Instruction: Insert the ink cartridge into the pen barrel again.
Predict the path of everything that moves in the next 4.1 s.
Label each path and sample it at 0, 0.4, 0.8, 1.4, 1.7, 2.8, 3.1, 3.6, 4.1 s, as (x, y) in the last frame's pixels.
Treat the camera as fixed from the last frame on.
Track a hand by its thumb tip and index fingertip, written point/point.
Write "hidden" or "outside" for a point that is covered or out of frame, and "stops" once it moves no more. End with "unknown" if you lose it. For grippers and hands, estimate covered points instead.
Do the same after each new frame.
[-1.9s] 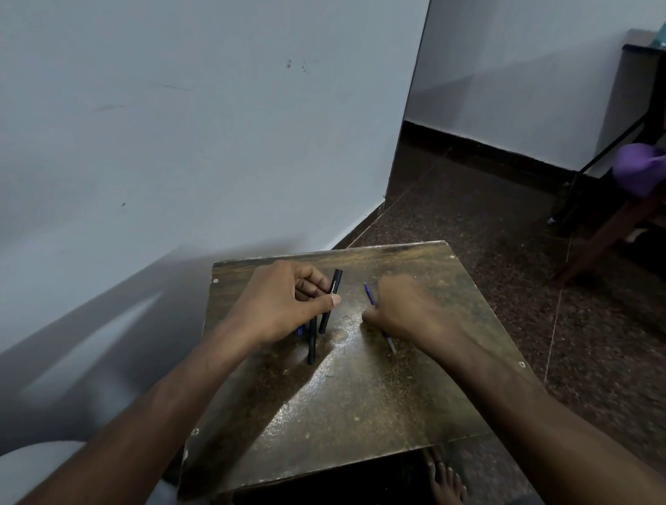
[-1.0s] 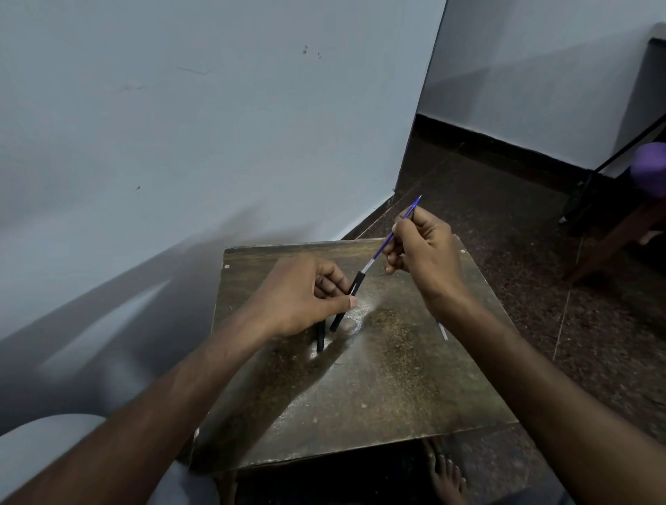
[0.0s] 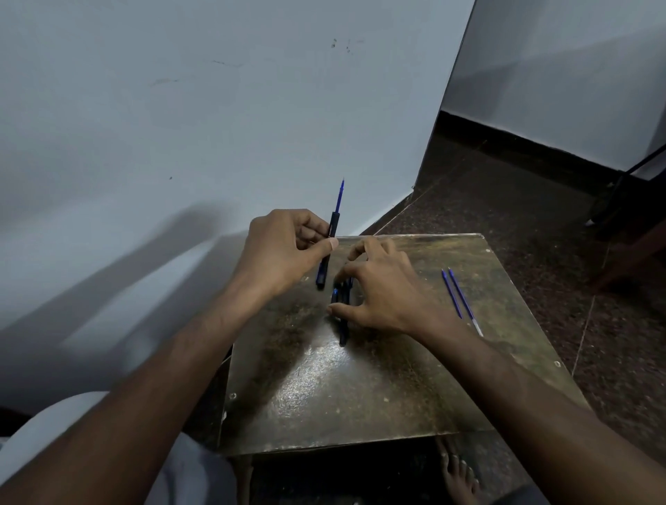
black pen barrel: (328, 250) (323, 248) (328, 256) (352, 276) (351, 273) (361, 256) (366, 292) (364, 280) (371, 268)
blue ink cartridge: (339, 200) (331, 198) (347, 207) (381, 241) (380, 240) hidden hidden hidden hidden
blue pen tip section: (335, 297) (322, 294) (374, 234) (411, 210) (404, 216) (363, 209) (352, 247) (350, 236) (350, 225)
left hand: (336, 243)/(329, 239) (330, 240)/(322, 235) (337, 248)/(332, 245) (360, 278)/(357, 269) (358, 276)/(357, 267) (367, 269)/(358, 262) (362, 255)/(346, 251) (358, 241)/(346, 240) (351, 230)/(350, 220)
right hand: (324, 307)/(336, 281) (316, 309)/(323, 287) (369, 235)/(376, 227) (411, 211)/(412, 206) (404, 219)/(405, 213) (367, 254)/(361, 256) (362, 257)/(355, 263) (357, 283)/(356, 251) (355, 268)/(363, 259)

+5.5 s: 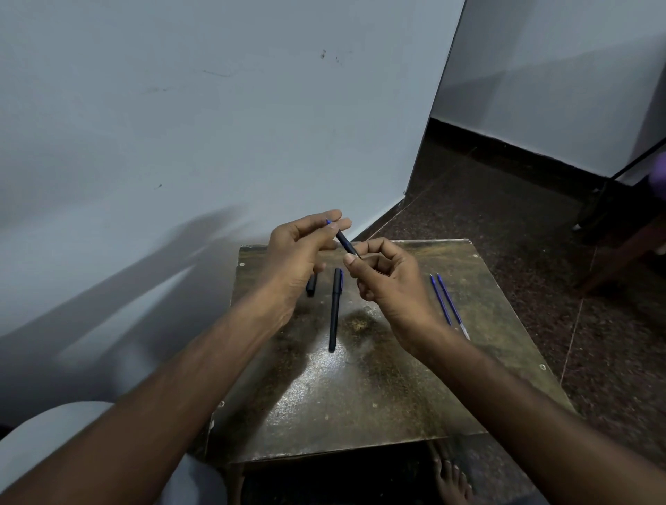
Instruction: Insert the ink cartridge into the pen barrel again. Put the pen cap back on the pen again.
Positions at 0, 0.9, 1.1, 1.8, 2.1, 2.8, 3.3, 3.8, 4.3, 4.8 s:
black pen barrel: (356, 257) (351, 255) (356, 258) (377, 261) (366, 271) (350, 298) (346, 295) (358, 292) (368, 289) (372, 308)
blue pen tip section: (331, 224) (322, 226) (331, 227) (359, 230) (349, 242) (340, 256) (334, 256) hidden hidden hidden
black pen cap: (311, 284) (311, 284) (311, 284) (311, 284) (317, 277) (326, 232) (327, 236) (348, 252) (356, 257) (362, 282)
left hand: (337, 224)/(344, 221) (333, 226)/(341, 235) (336, 221)/(347, 230) (322, 243)/(315, 247) (323, 273)/(306, 272) (321, 222)/(322, 214) (324, 226)/(325, 219) (353, 244)/(346, 235) (353, 243)/(354, 238) (345, 298)/(330, 307)
right hand: (348, 258)/(352, 258) (351, 252)/(350, 252) (349, 258)/(342, 253) (377, 259)/(365, 268) (365, 269)/(358, 277) (346, 287)/(348, 278) (340, 289)/(342, 282) (350, 281)/(349, 287) (360, 283)/(363, 286) (366, 298)/(374, 305)

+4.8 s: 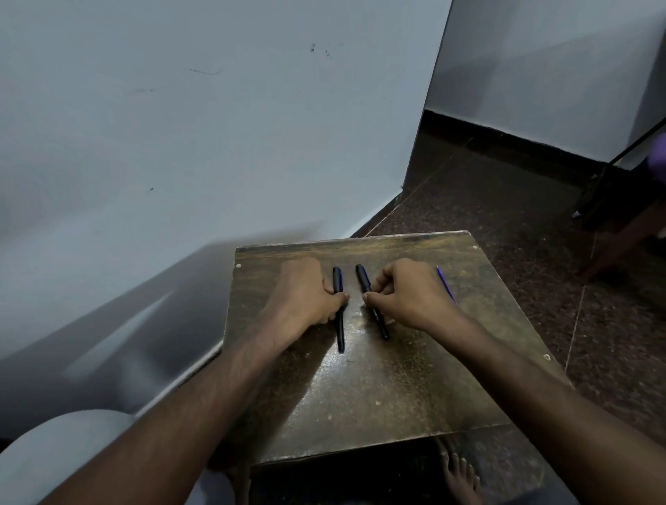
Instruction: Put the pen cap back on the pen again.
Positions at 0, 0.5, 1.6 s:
capped black pen: (339, 309) (355, 305) (360, 303)
left hand: (346, 295)/(331, 305) (356, 293)/(349, 299) (350, 277)/(344, 266)
right hand: (367, 295)/(376, 301) (410, 270)/(419, 280) (401, 258)/(403, 261)

